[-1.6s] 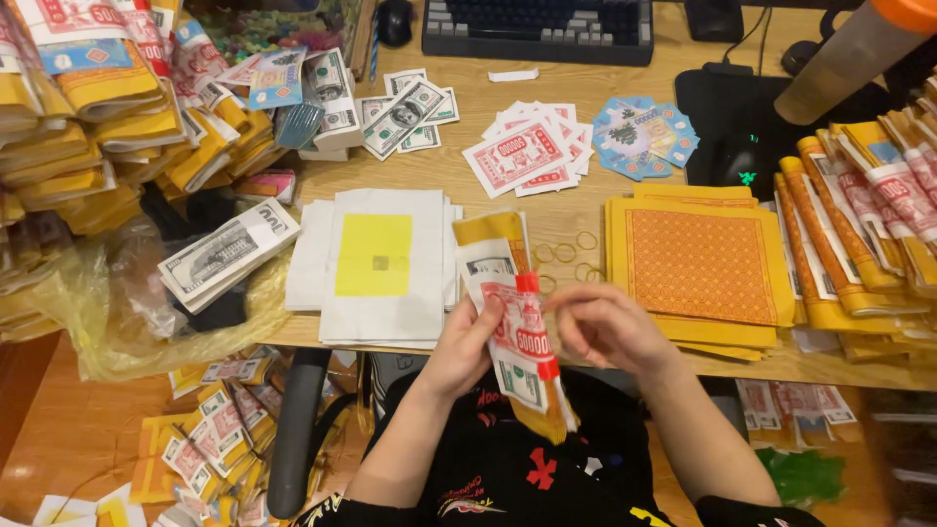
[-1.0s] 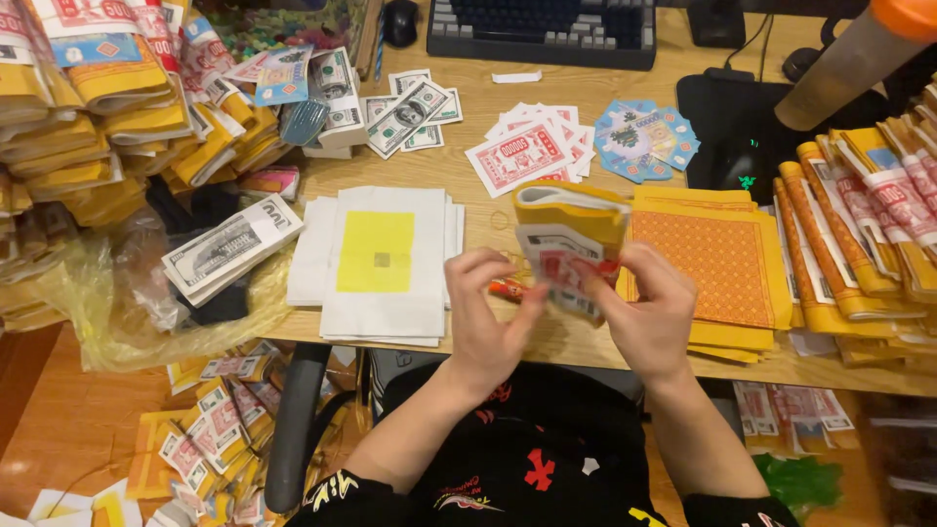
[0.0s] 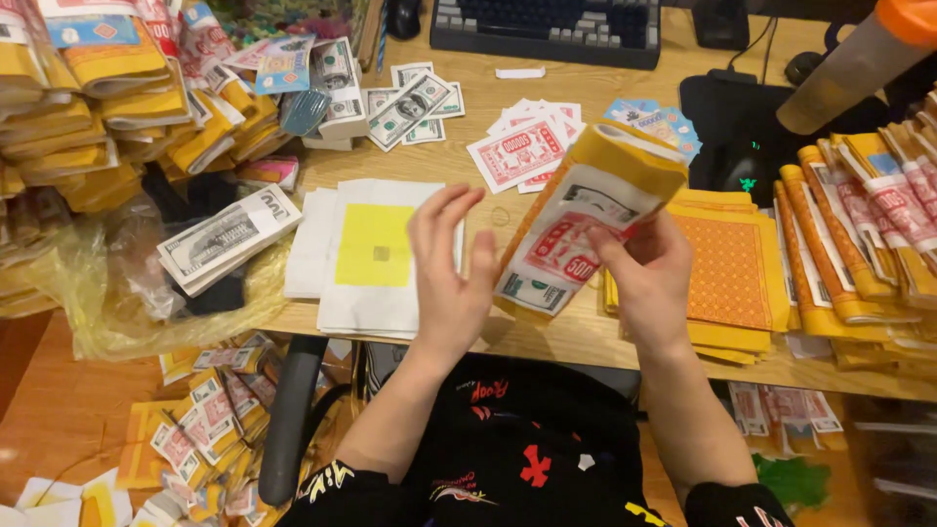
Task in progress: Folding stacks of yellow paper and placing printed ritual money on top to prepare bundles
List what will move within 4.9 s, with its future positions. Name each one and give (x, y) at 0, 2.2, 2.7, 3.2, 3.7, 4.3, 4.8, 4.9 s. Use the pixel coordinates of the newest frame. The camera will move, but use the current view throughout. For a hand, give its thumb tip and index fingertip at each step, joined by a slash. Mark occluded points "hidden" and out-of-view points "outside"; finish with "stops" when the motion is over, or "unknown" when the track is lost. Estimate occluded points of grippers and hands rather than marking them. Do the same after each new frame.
white paper sheets with yellow square: (375, 253) (375, 253) (375, 253) (389, 257) (514, 240) (559, 250) (598, 259) (617, 261)
yellow paper stack with orange pattern: (714, 271) (714, 271) (714, 271) (703, 263) (698, 276) (585, 261) (602, 215) (605, 206)
left hand: (486, 232)/(483, 195) (362, 245)/(329, 228) (379, 254)/(314, 217) (363, 248)/(348, 223) (475, 244)/(486, 216) (519, 262)/(531, 232) (602, 326)/(643, 305) (618, 340)/(649, 307)
right hand: (589, 239)/(613, 204) (772, 277)/(775, 287) (702, 330)/(694, 289) (701, 325)/(694, 278) (764, 264)/(740, 309) (618, 218)/(612, 202) (723, 248)/(636, 207) (643, 258)/(648, 232)

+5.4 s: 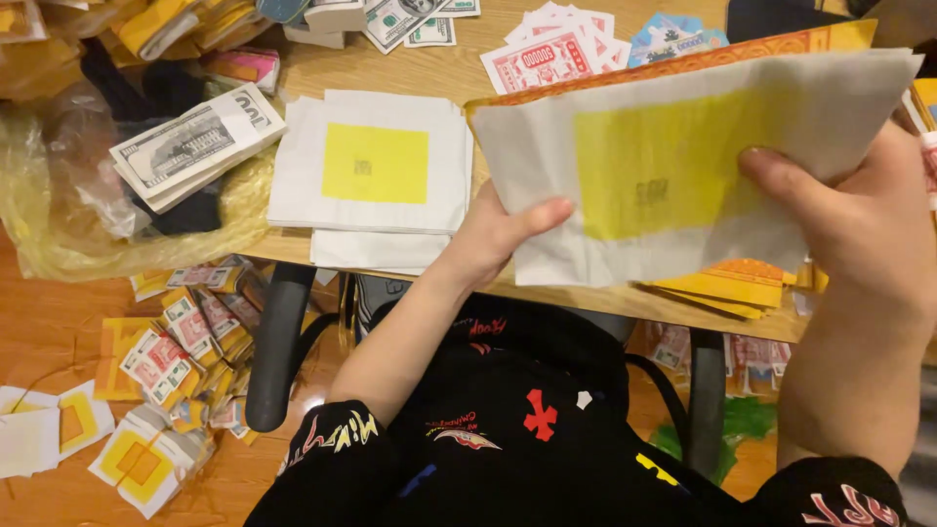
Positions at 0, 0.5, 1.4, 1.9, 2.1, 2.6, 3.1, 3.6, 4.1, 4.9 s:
white paper sheets with yellow square: (681, 168) (626, 279) (626, 262) (604, 354) (678, 374) (633, 240) (713, 165) (759, 152) (723, 147) (676, 114)
yellow paper stack with orange pattern: (674, 66) (626, 236) (630, 179) (611, 302) (671, 326) (584, 238) (651, 175) (688, 172) (654, 193) (703, 156)
imitation hundred-dollar note: hidden hidden hidden hidden hidden hidden hidden outside (514, 41) (710, 164)
left hand: (563, 211)/(569, 173) (530, 279)/(543, 246) (511, 254)/(511, 253) (495, 288)/(534, 285) (508, 307)/(570, 276) (587, 227)/(582, 201) (606, 178)/(596, 132) (448, 11)/outside outside (554, 94)/(578, 80)
right hand: (746, 163)/(762, 137) (697, 300)/(679, 262) (703, 255)/(707, 244) (715, 287)/(679, 281) (755, 295)/(712, 279) (714, 168)/(656, 134) (632, 172)/(647, 142) (681, 158)/(687, 130) (678, 174)/(677, 172) (731, 135)/(734, 107)

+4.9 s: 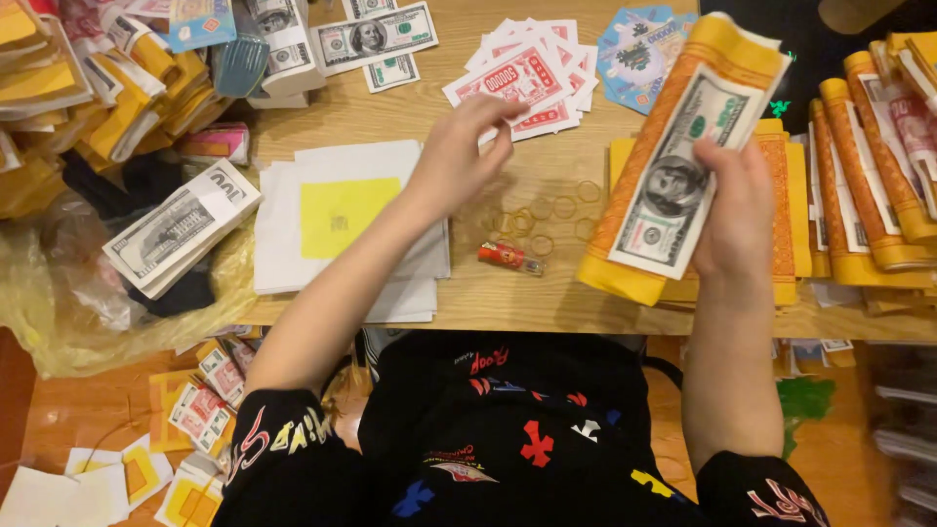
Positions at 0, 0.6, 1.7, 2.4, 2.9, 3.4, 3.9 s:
white paper sheets with yellow square: (637, 125) (586, 106) (473, 143) (464, 143) (409, 197) (408, 166) hidden
yellow paper stack with orange pattern: (681, 161) (532, 126) (450, 150) (438, 165) (377, 218) (374, 192) (436, 204)
imitation hundred-dollar note: (682, 176) (527, 136) (432, 157) (445, 193) (373, 232) (375, 195) (438, 199)
blue ritual money note: (644, 56) (644, 56) (646, 27) (487, 159) hidden hidden hidden
red and white ritual money note: (509, 85) (509, 85) (509, 85) (509, 85) (494, 85) (496, 74) (467, 211)
left hand: (506, 129)/(530, 110) (516, 130)/(521, 102) (434, 160)/(432, 154) (454, 199)/(451, 166) (364, 220)/(368, 191) (363, 193)/(355, 174) (410, 205)/(417, 176)
right hand: (698, 144)/(699, 112) (653, 46)/(644, 39) (650, 38)/(627, 18) (476, 207)/(475, 164) (529, 130)/(503, 91) (502, 80)/(502, 87) (494, 241)/(453, 205)

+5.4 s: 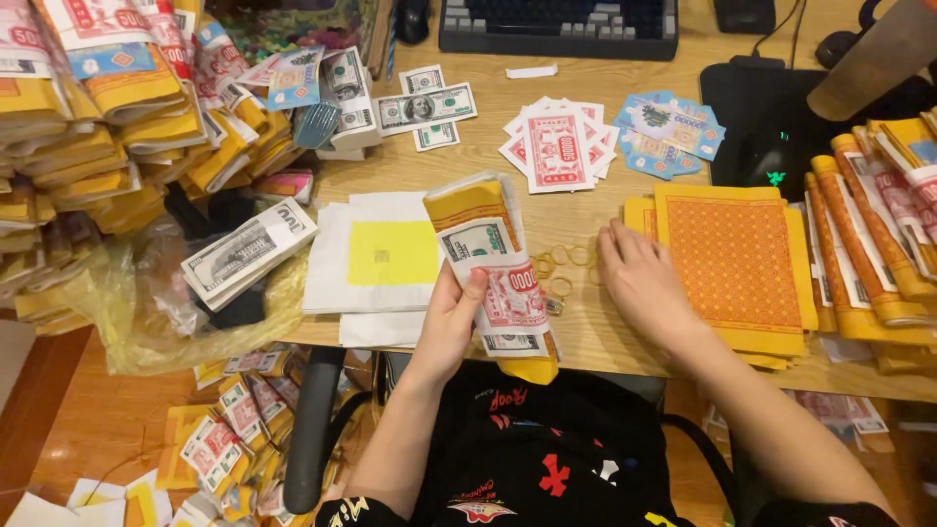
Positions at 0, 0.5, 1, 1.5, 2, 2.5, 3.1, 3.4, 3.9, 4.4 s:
yellow paper stack with orange pattern: (493, 275) (499, 284) (506, 292) (534, 306) (529, 307) (517, 289) (539, 227) (521, 236) (574, 221) (525, 199)
imitation hundred-dollar note: (490, 278) (499, 287) (507, 296) (534, 309) (529, 310) (520, 293) (538, 273) (549, 262) (568, 242) (526, 216)
red and white ritual money note: (509, 299) (512, 303) (519, 313) (544, 321) (541, 323) (532, 310) (546, 290) (554, 280) (567, 261) (537, 243)
thin rubber band: hidden (598, 256) (602, 264) (582, 275) (575, 283) (618, 265) (583, 273) hidden hidden hidden
left hand: (471, 269)/(477, 241) (479, 272)/(487, 244) (487, 277)/(495, 247) (518, 287)/(529, 256) (516, 288)/(525, 262) (506, 281)/(506, 253) (585, 279)/(566, 276) (532, 279)/(570, 236) (540, 239)/(512, 180) (488, 230)/(483, 197)
right hand: (606, 269)/(603, 236) (598, 254)/(601, 257) (600, 256)/(597, 256) (568, 280)/(559, 280) (567, 289)/(560, 293) (593, 290)/(595, 230) (587, 264)/(584, 250) (576, 254)/(571, 237) (568, 228)/(597, 191) (526, 233)/(533, 214)

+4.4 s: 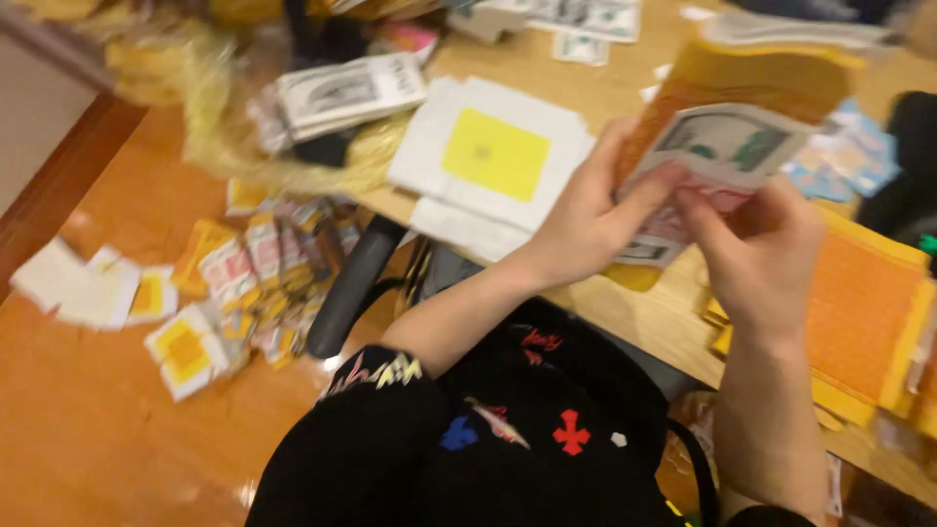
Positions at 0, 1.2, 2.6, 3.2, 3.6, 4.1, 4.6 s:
white paper sheets with yellow square: (493, 154) (500, 163) (655, 239) (710, 269) (759, 295) (743, 291) (624, 364)
yellow paper stack with orange pattern: (837, 315) (815, 301) (774, 282) (788, 284) outside (837, 214) (771, 352)
left hand: (675, 170)/(672, 132) (473, 227)/(508, 188) (678, 218)/(671, 206) (710, 259)/(720, 231) (743, 365)/(814, 371) (662, 251)/(678, 223) (554, 279)/(639, 312)
right hand: (682, 193)/(702, 176) (822, 363)/(834, 337) (836, 294)/(846, 283) (849, 287)/(857, 266) (884, 349)/(869, 280) (826, 334)/(845, 268) (887, 368)/(839, 359)

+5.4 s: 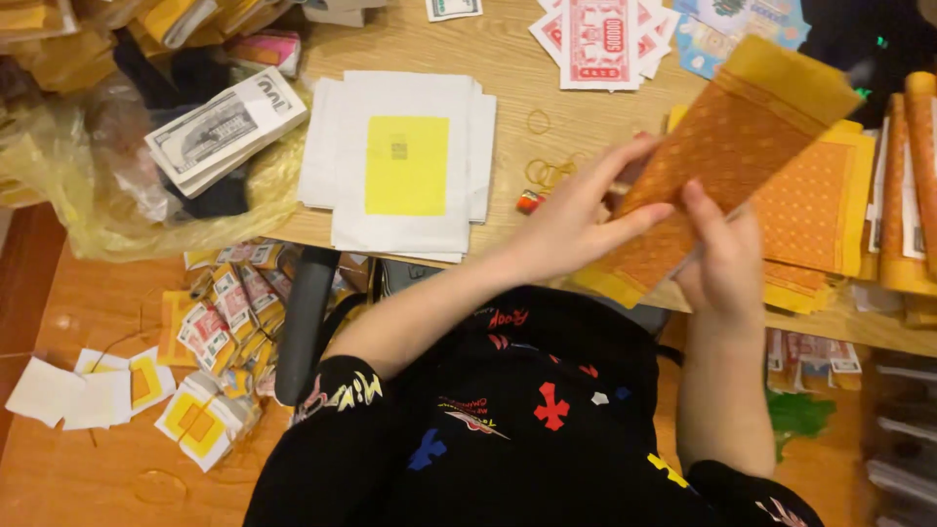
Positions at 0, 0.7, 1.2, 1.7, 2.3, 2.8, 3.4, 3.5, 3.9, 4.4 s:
white paper sheets with yellow square: hidden hidden hidden hidden (582, 234) (574, 210) (518, 128) (503, 139) (505, 196) (502, 215)
yellow paper stack with orange pattern: (710, 173) (796, 153) (699, 163) (672, 148) (547, 191) (534, 180) (503, 143) (492, 160) (464, 165) (453, 173)
imitation hundred-dollar note: hidden outside (679, 145) (659, 160) (537, 190) (522, 183) (496, 161) (482, 178) (454, 180) (451, 175)
blue ritual money note: (744, 18) (744, 18) (744, 18) (744, 18) (744, 18) outside (534, 113) (501, 115) (483, 103) (481, 107)
red and white ritual money note: (600, 40) (600, 40) (600, 40) (600, 40) (600, 40) (600, 40) (600, 40) (600, 40) (594, 29) outside
left hand: (658, 204)/(659, 125) outside (657, 149)/(684, 144) (587, 164)/(615, 110) (533, 190)/(539, 174) (521, 183)/(524, 162) (520, 165)/(518, 141) (501, 171)/(498, 144) (460, 182)/(456, 158) (446, 171)/(446, 144)
right hand: (693, 186)/(703, 147) (785, 158)/(769, 129) (720, 154)/(710, 122) (686, 138)/(697, 96) (731, 33)/outside outside (538, 151)/(547, 162) (534, 124)/(531, 150) (547, 40)/(591, 12) outside

